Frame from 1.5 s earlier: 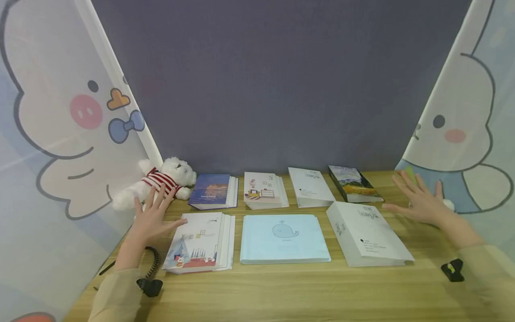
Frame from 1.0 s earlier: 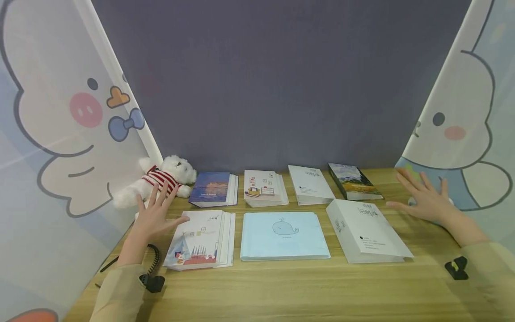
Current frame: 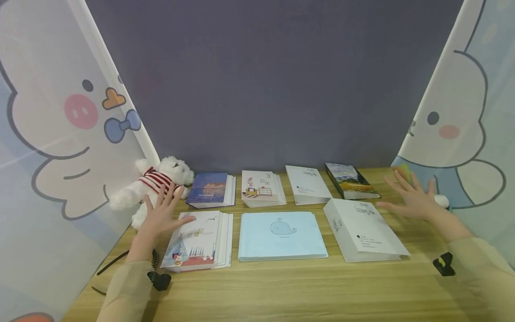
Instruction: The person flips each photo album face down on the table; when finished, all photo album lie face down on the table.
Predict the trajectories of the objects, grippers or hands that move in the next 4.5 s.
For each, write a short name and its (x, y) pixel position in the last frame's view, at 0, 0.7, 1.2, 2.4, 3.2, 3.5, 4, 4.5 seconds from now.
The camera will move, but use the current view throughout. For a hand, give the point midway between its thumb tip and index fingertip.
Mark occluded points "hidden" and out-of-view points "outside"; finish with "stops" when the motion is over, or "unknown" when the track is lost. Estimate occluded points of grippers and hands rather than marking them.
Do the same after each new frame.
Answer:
right hand: (388, 190) (384, 189) (382, 185) (360, 182) (358, 187) (353, 191) stops

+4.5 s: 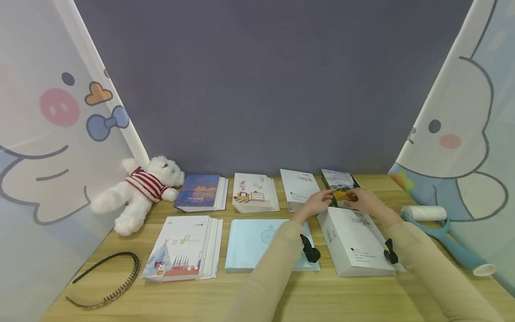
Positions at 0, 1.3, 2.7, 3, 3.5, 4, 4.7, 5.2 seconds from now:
left hand: (335, 197) (341, 191) (347, 202) (346, 205) (344, 205) (345, 206) (326, 186) (305, 183)
right hand: (348, 201) (353, 177) (369, 182) (373, 186) (375, 190) (372, 201) (350, 184) (328, 184)

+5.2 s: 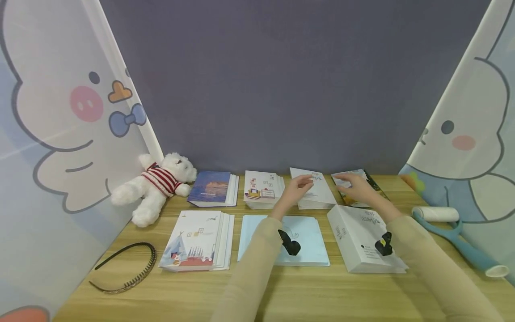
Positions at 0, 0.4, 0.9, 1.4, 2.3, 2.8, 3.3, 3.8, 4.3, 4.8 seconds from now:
small white photo album: (312, 188) (312, 188) (312, 188) (312, 188) (311, 189) (310, 187) (310, 184) (308, 183) stops
left hand: (315, 181) (301, 184) (297, 192) (298, 194) (297, 196) (297, 193) (294, 186) (295, 187) (297, 178) (299, 182)
right hand: (339, 182) (327, 187) (319, 193) (315, 199) (318, 202) (317, 199) (314, 192) (311, 186) (311, 175) (316, 176)

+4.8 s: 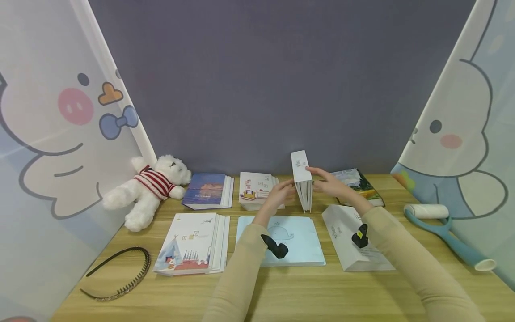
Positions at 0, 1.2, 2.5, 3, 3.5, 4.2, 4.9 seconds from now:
small white photo album: (303, 180) (310, 184) (307, 190) stops
left hand: (294, 182) (301, 199) (294, 199) (293, 198) (277, 194) (250, 187) (237, 193)
right hand: (310, 176) (325, 180) (329, 195) (329, 194) (319, 190) (284, 191) (267, 195)

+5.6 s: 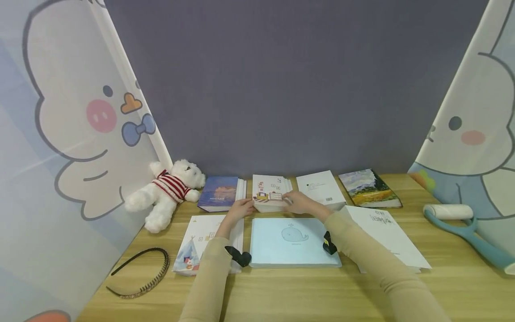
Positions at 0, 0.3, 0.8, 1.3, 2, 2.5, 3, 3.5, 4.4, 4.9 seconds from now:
cream and peach cartoon photo album: (272, 191) (272, 191) (272, 189) (268, 187) (263, 185) (260, 183) (263, 183) (266, 184) (272, 192) (272, 193)
left hand: (252, 202) (253, 202) (251, 196) (249, 196) (248, 190) (248, 186) (251, 188) (255, 193) (256, 202) (255, 202)
right hand: (282, 205) (282, 205) (278, 202) (269, 199) (261, 192) (261, 180) (262, 183) (269, 180) (284, 188) (286, 194)

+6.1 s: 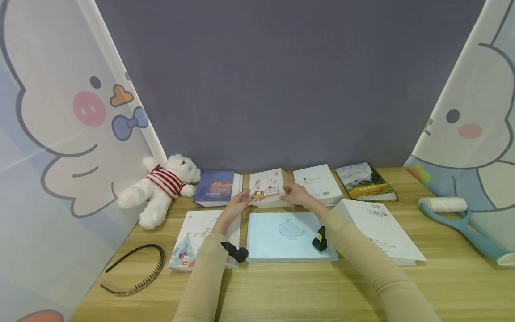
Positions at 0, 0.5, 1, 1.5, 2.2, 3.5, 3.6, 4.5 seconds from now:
left hand: (249, 197) (246, 194) (227, 185) (199, 185) (189, 196) (194, 182) stops
right hand: (282, 193) (281, 191) (267, 184) (241, 186) (228, 198) (223, 200) (221, 200) (209, 191)

